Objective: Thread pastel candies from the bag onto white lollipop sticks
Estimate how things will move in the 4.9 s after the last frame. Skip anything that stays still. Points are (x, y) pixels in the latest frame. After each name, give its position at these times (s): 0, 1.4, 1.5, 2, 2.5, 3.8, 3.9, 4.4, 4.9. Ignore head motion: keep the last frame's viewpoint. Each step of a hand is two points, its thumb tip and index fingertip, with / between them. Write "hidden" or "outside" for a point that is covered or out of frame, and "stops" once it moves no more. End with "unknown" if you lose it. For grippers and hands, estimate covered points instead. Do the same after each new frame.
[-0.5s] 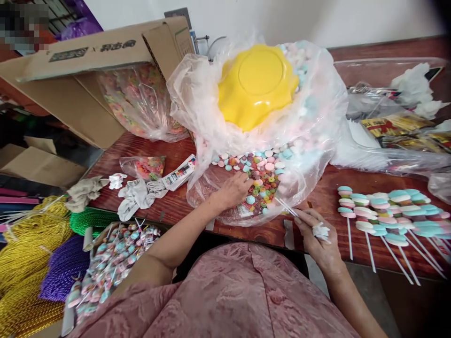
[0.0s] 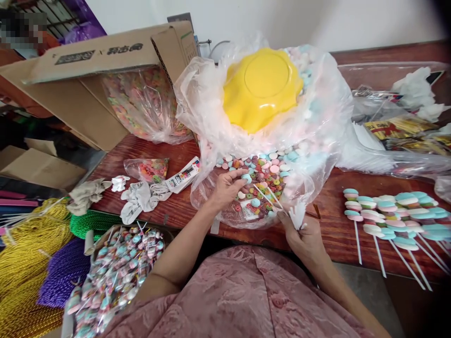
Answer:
bunch of white lollipop sticks: (298, 215) (281, 216) (283, 216) (312, 210) (294, 209) (286, 220) (284, 220) (299, 216) (307, 206)
single white lollipop stick: (266, 198) (267, 207) (269, 211) (278, 194) (267, 195) (264, 208) (266, 209) (264, 198) (271, 188)
pastel blue round candy: (246, 177) (258, 193) (260, 196) (285, 203) (273, 200) (267, 209) (267, 209) (270, 204) (277, 198)
small yellow gummy candy: hidden hidden hidden hidden hidden (250, 194) (251, 197) (266, 198) (274, 192)
left hand: (249, 181)/(251, 173) (261, 196)/(261, 190) (269, 202)/(268, 195) (237, 194)/(242, 195) (236, 179)/(237, 182) (253, 198)/(249, 189) (253, 198)/(254, 193) (260, 202)/(256, 182) (247, 170)/(248, 172)
right hand: (282, 218)/(274, 216) (275, 223)/(267, 227) (274, 224)/(268, 229) (290, 215)/(285, 216) (281, 216)/(274, 213) (282, 226)/(272, 228) (280, 225)/(269, 225) (274, 216)/(271, 220) (280, 207)/(274, 209)

